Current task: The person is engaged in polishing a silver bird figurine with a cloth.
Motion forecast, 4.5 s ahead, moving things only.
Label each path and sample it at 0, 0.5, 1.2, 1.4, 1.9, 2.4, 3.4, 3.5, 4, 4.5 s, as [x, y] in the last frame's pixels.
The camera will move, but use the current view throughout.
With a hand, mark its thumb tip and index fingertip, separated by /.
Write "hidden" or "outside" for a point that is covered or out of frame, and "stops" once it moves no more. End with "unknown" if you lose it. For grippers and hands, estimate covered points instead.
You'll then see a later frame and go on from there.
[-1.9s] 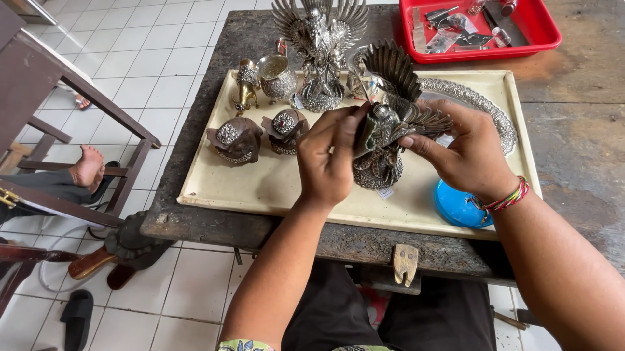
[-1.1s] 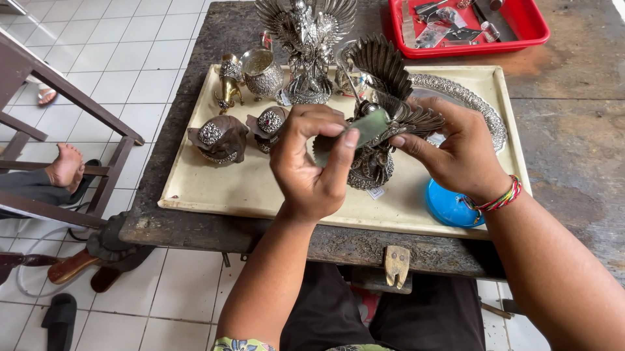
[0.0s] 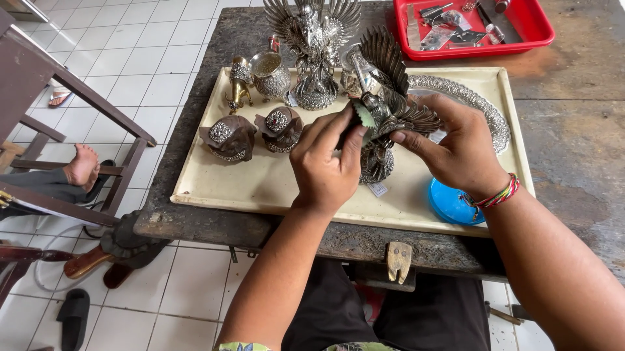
dark silver winged bird figurine: [382, 117] [376, 119] [376, 119] [376, 118] [378, 117] [383, 117] [387, 116] [387, 118] [393, 109] [388, 106]
green polishing cloth: [362, 118] [348, 125] [359, 112] [356, 115] [360, 118] [361, 109] [370, 102] [368, 104] [371, 105] [355, 96]
left hand: [360, 123]/[356, 114] [345, 119]/[346, 124] [364, 117]/[357, 117] [356, 119]/[354, 121] [364, 119]/[353, 122] [381, 115]/[353, 114] [369, 112]/[365, 103] [364, 113]/[362, 106] [366, 109]/[364, 112] [384, 126]/[350, 116]

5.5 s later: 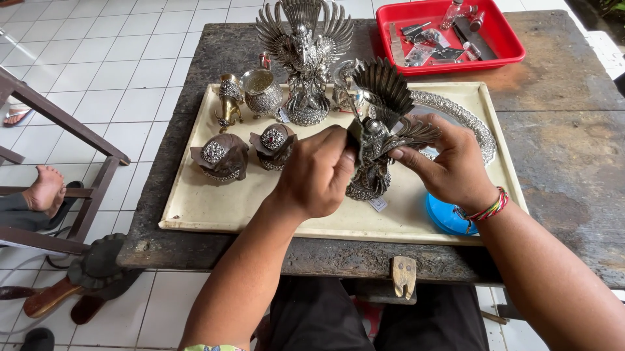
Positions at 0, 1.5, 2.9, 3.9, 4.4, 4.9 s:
green polishing cloth: [354, 138] [356, 156] [352, 161] [349, 147] [345, 143] [358, 138]
left hand: [351, 150]/[350, 162] [346, 134]/[353, 164] [339, 138]/[347, 162] [343, 154]/[339, 162] [367, 147]/[335, 142] [350, 145]/[344, 134]

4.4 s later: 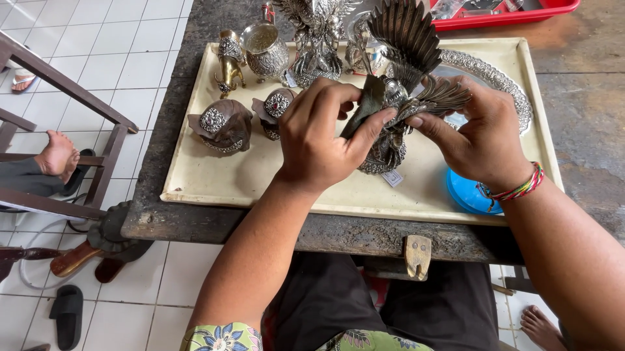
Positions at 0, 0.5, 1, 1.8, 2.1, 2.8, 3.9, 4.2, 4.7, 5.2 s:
green polishing cloth: [367, 105] [384, 100] [376, 102] [387, 97] [372, 110] [389, 97] [401, 113] [390, 106] [379, 111] [378, 103]
left hand: [393, 110]/[355, 105] [374, 108]/[367, 94] [385, 108]/[366, 101] [400, 108]/[368, 110] [392, 110]/[371, 105] [401, 100]/[367, 122] [407, 115]/[370, 120] [415, 111]/[370, 113] [404, 120]/[361, 122] [393, 110]/[362, 124]
right hand: [410, 119]/[423, 91] [409, 118]/[424, 94] [409, 118]/[422, 92] [415, 121]/[431, 89] [415, 121]/[431, 94] [419, 124]/[431, 90] [424, 110]/[432, 86] [423, 110]/[432, 88] outside/[528, 21] [428, 110]/[426, 83]

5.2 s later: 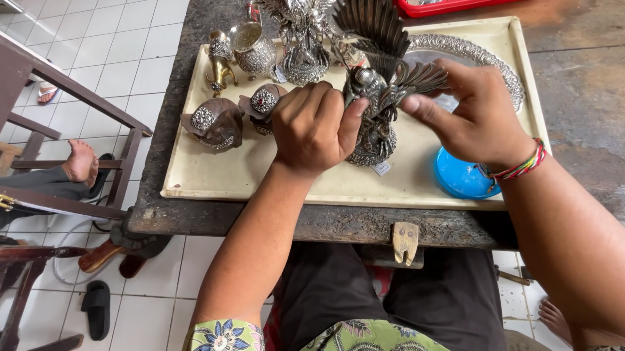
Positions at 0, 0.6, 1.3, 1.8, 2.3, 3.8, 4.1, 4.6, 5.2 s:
dark silver winged bird figurine: [377, 90] [370, 91] [368, 89] [369, 85] [367, 84] [362, 76] [358, 76] stops
green polishing cloth: [351, 96] [335, 120] [334, 66] [339, 82] [333, 84] [321, 89] [319, 91] [317, 96] [320, 88]
left hand: [362, 102]/[338, 117] [324, 112]/[319, 110] [364, 94]/[351, 78] [360, 84]/[343, 86] [364, 89]/[343, 74] [363, 100]/[351, 92] [359, 104]/[338, 94] [369, 101]/[340, 76] [360, 96]/[351, 93]
right hand: [404, 100]/[403, 73] [400, 101]/[413, 106] [402, 100]/[417, 109] [392, 104]/[409, 110] [388, 101]/[405, 103] [381, 94]/[402, 99] [377, 92]/[401, 99] [379, 93]/[397, 98] [379, 92]/[396, 96]

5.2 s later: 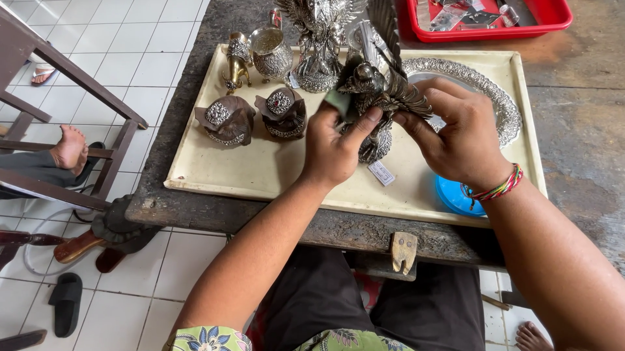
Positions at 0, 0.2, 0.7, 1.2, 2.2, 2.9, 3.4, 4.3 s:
green polishing cloth: [341, 99] [335, 98] [342, 95] [332, 103] [343, 103] [338, 107] [339, 119] [340, 114]
left hand: [378, 110]/[368, 107] [378, 114]/[359, 95] [351, 105]/[360, 103] [339, 118]/[336, 117] [366, 109]/[361, 97] [368, 109]/[353, 102] [360, 116]/[344, 115] [357, 118]/[335, 108]
right hand: [395, 108]/[410, 114] [395, 107]/[406, 112] [397, 107]/[411, 114] [399, 106]/[415, 115] [390, 105]/[405, 112] [389, 109]/[402, 110] [389, 111]/[394, 107] [378, 110]/[388, 106]

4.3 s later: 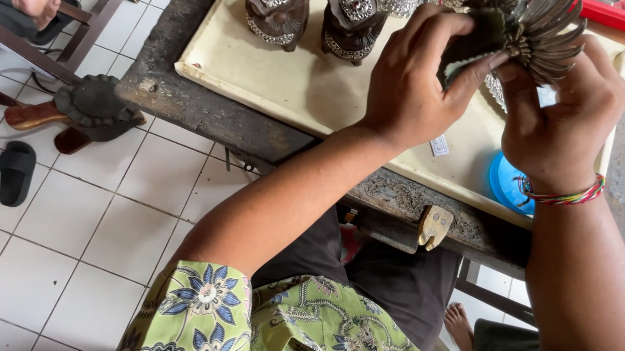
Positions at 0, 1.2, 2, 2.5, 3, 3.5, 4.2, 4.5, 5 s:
dark silver winged bird figurine: [518, 39] outside [523, 34] [516, 42] [513, 46] [521, 43] [518, 46] [523, 44] [515, 56]
green polishing cloth: [474, 44] [459, 80] [571, 63] [555, 90] [519, 89] [528, 88] [525, 92] [521, 94] [529, 101]
left hand: [498, 56]/[470, 33] [466, 64]/[478, 69] [523, 69]/[491, 31] [523, 82]/[501, 70] [495, 86]/[488, 72] [514, 88]/[480, 76] [507, 93]/[492, 74] [524, 96]/[503, 76] [515, 100]/[494, 76]
right hand: [508, 57]/[519, 58] [562, 26]/outside [583, 61]/[604, 56] [568, 105]/[586, 135] [509, 86]/[552, 121] [529, 83]/[534, 93] [515, 93]/[526, 88] [508, 100]/[527, 97] [540, 125]/[555, 125]

